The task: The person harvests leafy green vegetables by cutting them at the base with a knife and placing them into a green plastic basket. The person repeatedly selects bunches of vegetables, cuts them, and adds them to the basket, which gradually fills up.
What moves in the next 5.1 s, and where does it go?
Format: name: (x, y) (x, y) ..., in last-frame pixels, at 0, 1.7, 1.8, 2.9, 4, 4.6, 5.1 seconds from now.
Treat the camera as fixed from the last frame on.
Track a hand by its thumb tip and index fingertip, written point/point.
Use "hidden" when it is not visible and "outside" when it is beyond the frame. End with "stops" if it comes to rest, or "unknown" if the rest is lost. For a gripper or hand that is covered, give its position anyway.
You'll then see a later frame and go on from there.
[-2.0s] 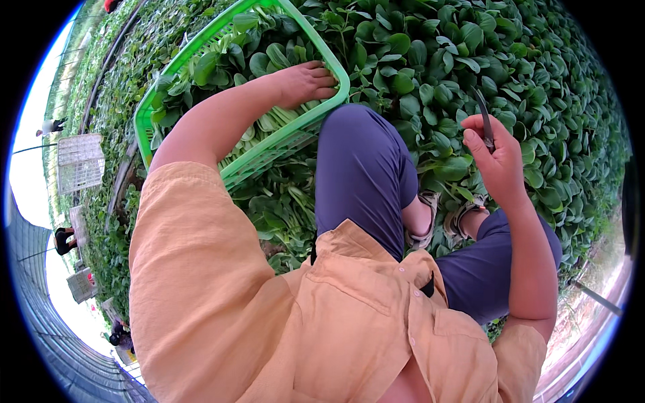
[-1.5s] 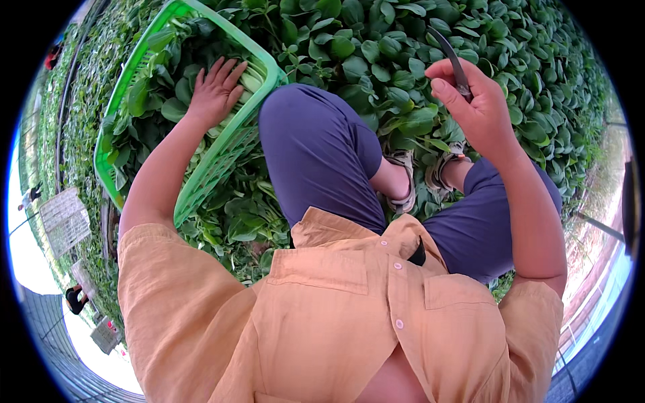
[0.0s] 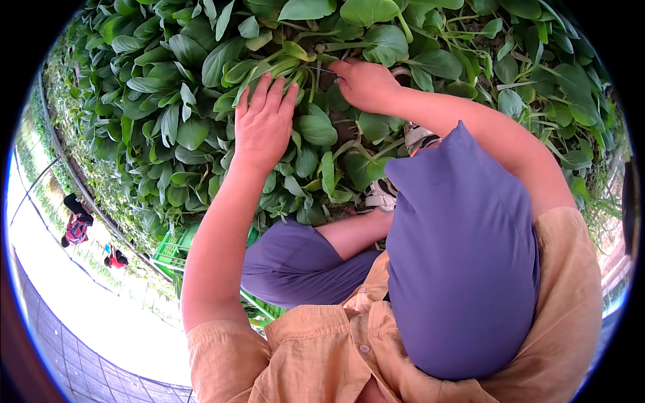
curved harvesting knife: (329, 71) hidden hidden hidden hidden (335, 90) (349, 84)
bunch of bok choy: (277, 69) (277, 69) (277, 69) (271, 90) (264, 122) (241, 143) (231, 139)
left hand: (286, 111)/(296, 83) (289, 111)/(284, 86) (288, 111)/(284, 86) (277, 118)/(277, 93) (262, 117)/(233, 60) (192, 142)/(220, 99) (190, 140)/(217, 109)
right hand: (343, 79)/(334, 67) (317, 73)/(334, 79) (315, 73)/(331, 79) (323, 78)/(321, 74) (216, 102)/(244, 44) (303, 79)/(308, 91) (317, 70)/(320, 77)

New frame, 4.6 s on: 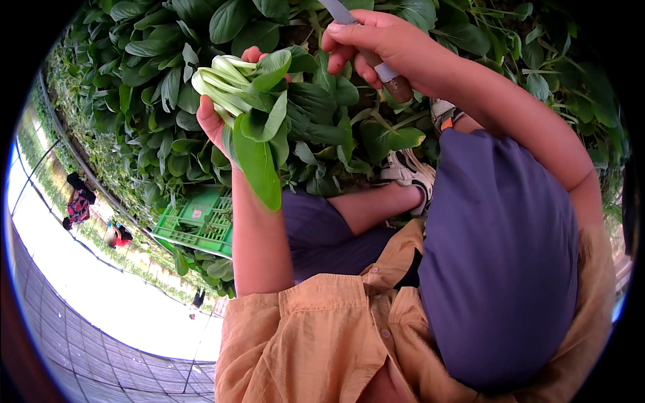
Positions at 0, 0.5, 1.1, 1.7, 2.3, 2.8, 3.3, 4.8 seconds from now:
curved harvesting knife: (363, 47) (377, 44) (361, 42) (308, 63) (320, 61) hidden hidden (322, 77)
bunch of bok choy: (252, 99) (239, 97) (254, 107) (308, 149) (319, 151) (325, 150) (325, 150) (253, 138)
left hand: (196, 99)/(230, 53) (194, 99)/(225, 67) (272, 124)/(255, 73) (314, 164)/(309, 128) (324, 163)/(318, 130) (325, 165)/(320, 129) (325, 162)/(319, 130) (259, 157)/(244, 109)
right hand: (329, 31)/(331, 47) (342, 26)/(344, 34) (375, 58)/(369, 45) (327, 66)/(318, 62) (335, 62)/(329, 57) (329, 73)/(324, 66) (346, 79)/(338, 78) (330, 83)/(325, 75)

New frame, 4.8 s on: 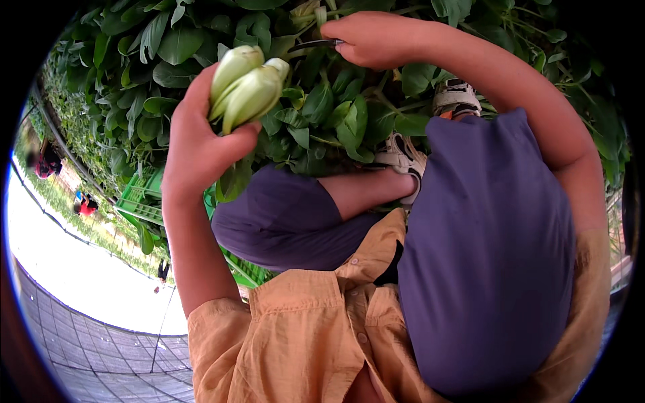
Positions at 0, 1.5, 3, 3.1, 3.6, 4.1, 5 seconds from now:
curved harvesting knife: (329, 42) (312, 57) (312, 49) (317, 49) hidden hidden (350, 49)
bunch of bok choy: (243, 99) (283, 134) (339, 136) (321, 135) (311, 139) (312, 136) (331, 162)
small thin-stemmed bok choy: hidden hidden hidden hidden (305, 102) (305, 102) (314, 86)
left hand: (247, 123)/(235, 65) (289, 150)/(277, 112) (328, 155)/(336, 101) (313, 157)/(315, 104) (308, 159)/(301, 114) (313, 155)/(294, 111) (329, 179)/(330, 122)
right hand: (338, 51)/(333, 41) (318, 69)/(314, 59) (333, 57)/(322, 51) (333, 55)/(327, 52) (341, 91)/(345, 89) (338, 96)/(339, 92) (322, 60)/(330, 60)

